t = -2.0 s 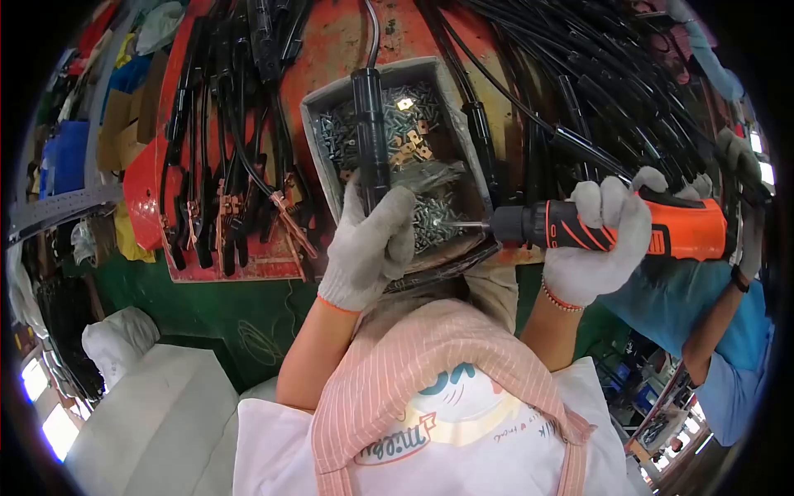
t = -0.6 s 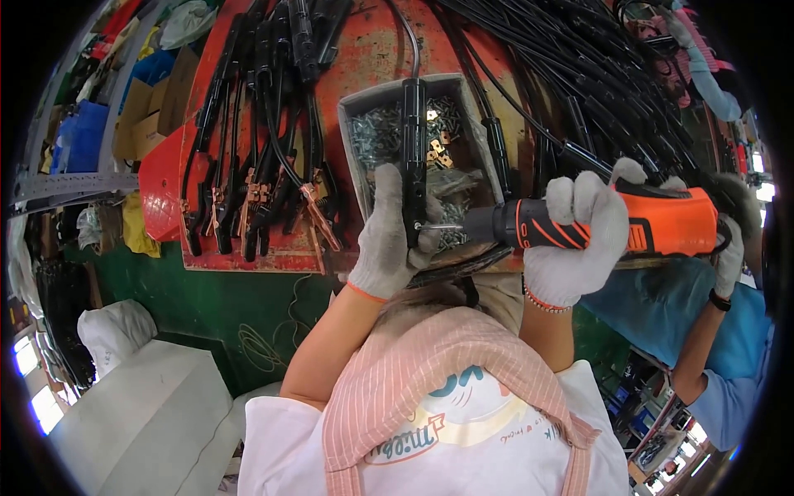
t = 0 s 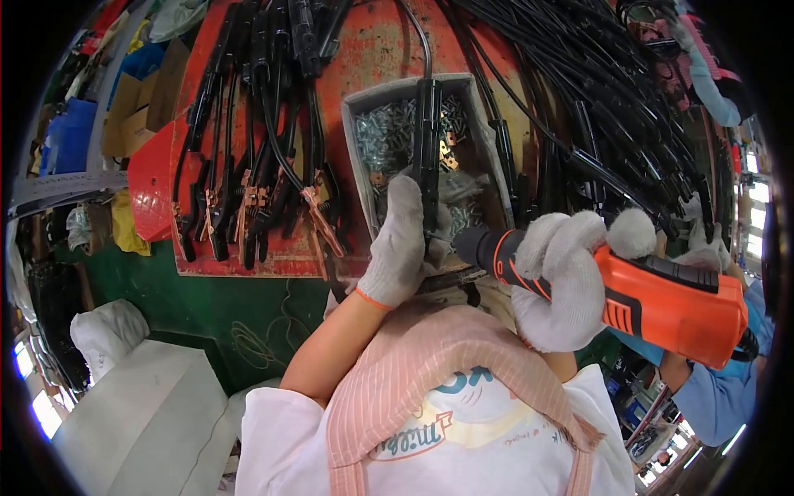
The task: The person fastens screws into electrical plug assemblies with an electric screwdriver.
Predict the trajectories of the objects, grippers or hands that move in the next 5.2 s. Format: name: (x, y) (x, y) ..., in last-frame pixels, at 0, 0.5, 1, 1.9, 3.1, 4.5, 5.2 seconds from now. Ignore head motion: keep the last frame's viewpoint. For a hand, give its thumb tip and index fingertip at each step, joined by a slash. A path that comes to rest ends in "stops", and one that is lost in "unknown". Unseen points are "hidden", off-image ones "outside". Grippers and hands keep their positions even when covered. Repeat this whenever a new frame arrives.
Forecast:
orange electric screwdriver: (614, 283) (622, 218) (601, 161) (628, 202) (621, 210) (648, 288) (644, 250)
black plug handle with cable: (427, 155) (425, 143) (426, 148) (426, 148) (429, 152) (635, 190) (664, 231)
left hand: (395, 175)/(428, 180) (417, 183)/(417, 182) (455, 216)/(419, 191) (459, 213)/(419, 184) (456, 220)/(421, 189) (548, 147)/(517, 95) (464, 186)/(454, 150)
right hand: (573, 279)/(617, 225) (584, 202)/(590, 202) (530, 128)/(559, 115) (658, 176)/(669, 165) (570, 204)/(608, 161) (638, 302)/(663, 263) (638, 277)/(652, 222)

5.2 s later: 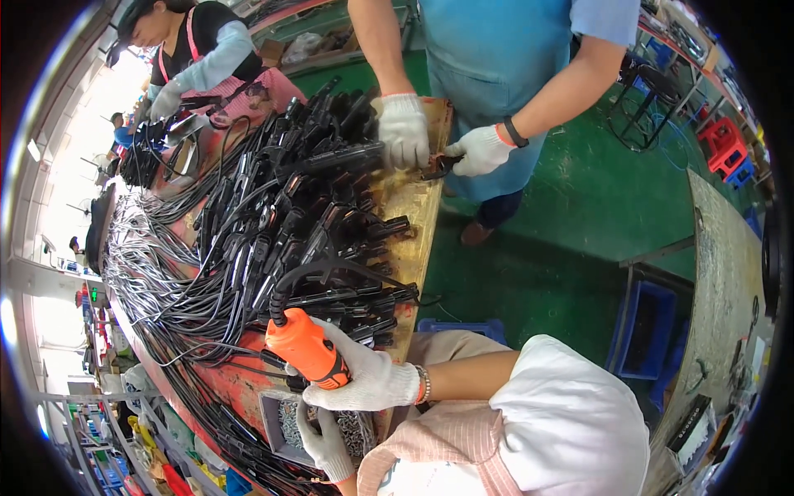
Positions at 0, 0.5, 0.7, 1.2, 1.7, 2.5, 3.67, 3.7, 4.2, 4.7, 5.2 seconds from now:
orange electric screwdriver: (310, 352) (308, 351) (303, 353) (264, 352) (278, 356) (316, 382) (317, 355) (317, 356) (323, 352) stops
green-handled pliers: hidden hidden hidden hidden (701, 371) (425, 190) (399, 158) stops
left hand: (324, 410)/(307, 402) (318, 415)/(302, 407) (361, 417)/(311, 395) (345, 389)/(321, 368) (345, 393)/(320, 373) (375, 411)/(340, 394) (384, 385)/(353, 363) (383, 385)/(351, 364) (389, 376)/(344, 358) (382, 378)/(342, 358) (381, 377)/(340, 359)
right hand: (308, 402)/(297, 318) (306, 397)/(294, 318) (301, 402)/(293, 320) (444, 360)/(421, 329) (696, 373)/(694, 394) (448, 191)/(458, 183) (374, 365)/(365, 373) (372, 366)/(363, 373) (365, 367)/(355, 358) (363, 369)/(348, 351) (365, 372)/(347, 341)

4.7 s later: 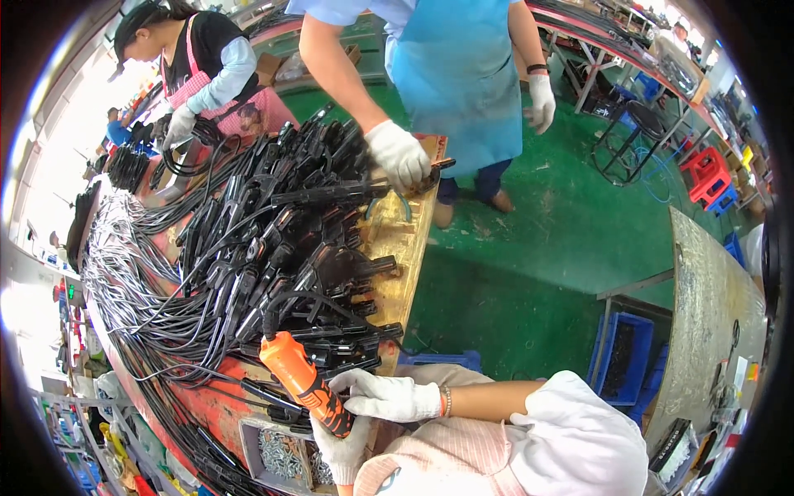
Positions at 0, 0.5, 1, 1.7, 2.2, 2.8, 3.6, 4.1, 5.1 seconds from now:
orange electric screwdriver: (305, 384) (310, 385) (339, 375) (257, 453) (262, 461) (232, 460) stops
black plug handle with cable: hidden hidden hidden (219, 466) (219, 466) (219, 466) (216, 464) (247, 477) (256, 448)
left hand: (364, 412)/(324, 392) (363, 412)/(322, 393) (378, 420)/(341, 399) outside (309, 483)/(306, 485) outside outside outside (227, 476)/(215, 467)
right hand: (346, 405)/(331, 386) (349, 408)/(330, 376) (360, 432)/(341, 390) (278, 464)/(239, 432) (293, 462)/(251, 444) (307, 411)/(279, 386) (217, 465)/(218, 450) (228, 491)/(233, 495) (192, 443)/(199, 444)

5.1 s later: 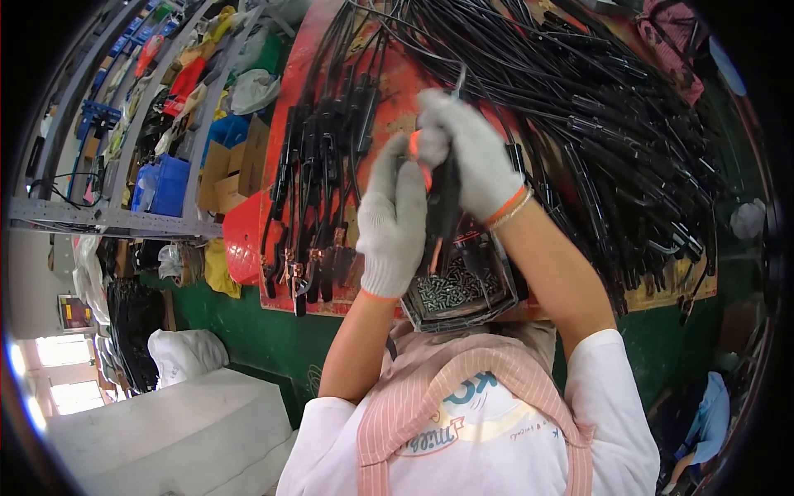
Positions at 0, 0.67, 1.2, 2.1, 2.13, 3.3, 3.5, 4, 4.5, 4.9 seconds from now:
orange electric screwdriver: (424, 167) (424, 167) (429, 173) (435, 181) (427, 180) (444, 180) (445, 181) (443, 181) stops
black plug handle with cable: (444, 186) (446, 184) (390, 206) (383, 198) (377, 199) (398, 196) (396, 196) (397, 197) stops
left hand: (411, 166)/(398, 138) (411, 170)/(403, 140) (430, 222)/(390, 164) (384, 230)/(395, 232) (388, 229)/(398, 234) (416, 233)/(424, 244) (413, 233)/(421, 244) (417, 231)/(426, 241) (415, 233)/(423, 243) (422, 233)/(427, 246)
right hand: (431, 95)/(431, 106) (438, 92)/(435, 107) (376, 109)/(412, 103) (423, 227)/(448, 181) (426, 226)/(451, 180) (425, 224)/(456, 184) (425, 225)/(456, 185) (425, 224)/(457, 185) (426, 221)/(457, 183) (424, 216)/(456, 196)

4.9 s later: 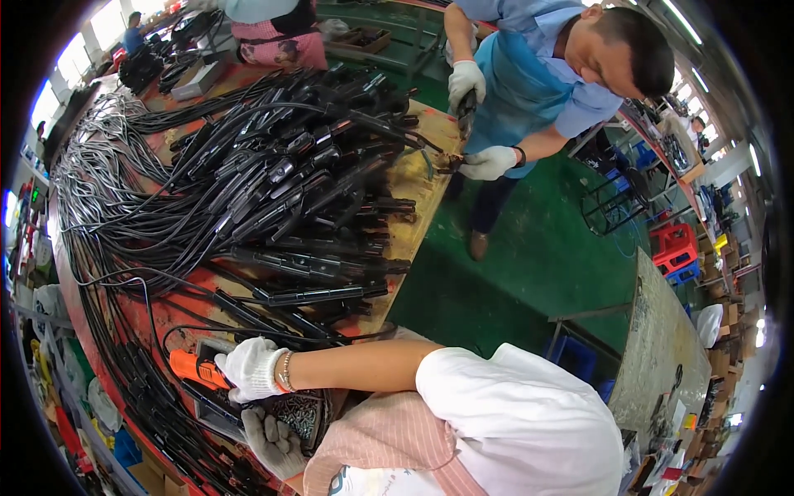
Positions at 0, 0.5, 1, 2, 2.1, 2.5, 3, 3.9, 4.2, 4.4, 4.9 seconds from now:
orange electric screwdriver: (211, 368) (212, 370) (211, 370) (213, 370) (213, 369) (210, 373) (206, 353) (243, 386) (251, 392) (262, 386) (273, 363)
left hand: (243, 412)/(255, 413) (243, 413)/(256, 412) (245, 413)/(258, 413) (247, 413)/(258, 415) (248, 412)/(259, 414) (241, 417)/(253, 417) (243, 422)/(258, 421) (245, 416)/(232, 397) stops
right hand: (237, 397)/(235, 362) (238, 398)/(236, 363) (239, 398)/(237, 362) (241, 396)/(237, 362) (242, 396)/(237, 361) (238, 399)/(234, 365) (223, 384)/(205, 345) (258, 407)/(184, 336) (250, 406)/(211, 340) (252, 398)/(239, 348) (261, 381)/(240, 339)

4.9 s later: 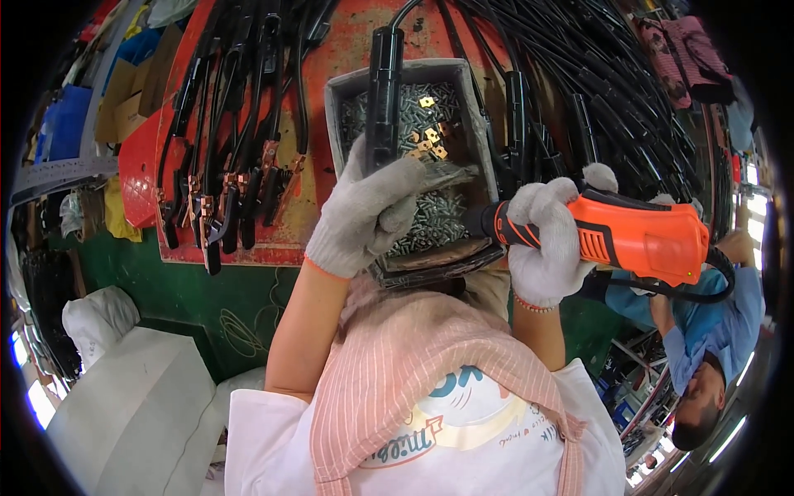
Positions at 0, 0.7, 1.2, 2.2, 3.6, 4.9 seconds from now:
orange electric screwdriver: (595, 233) (610, 225) (609, 211) (616, 244) (577, 94) (596, 149)
black plug handle with cable: (383, 104) (381, 109) (385, 120) (397, 114) (390, 110) (396, 113)
left hand: (414, 170)/(405, 130) (419, 158)/(406, 160) (333, 130)/(404, 156) (340, 130)/(405, 133) (425, 172)/(405, 143) (428, 174)/(415, 151)
right hand: (539, 205)/(587, 167) (615, 202)/(633, 172) (651, 184)/(651, 163) (616, 216)/(640, 174) (517, 67)/(556, 35) (613, 111)/(631, 88)

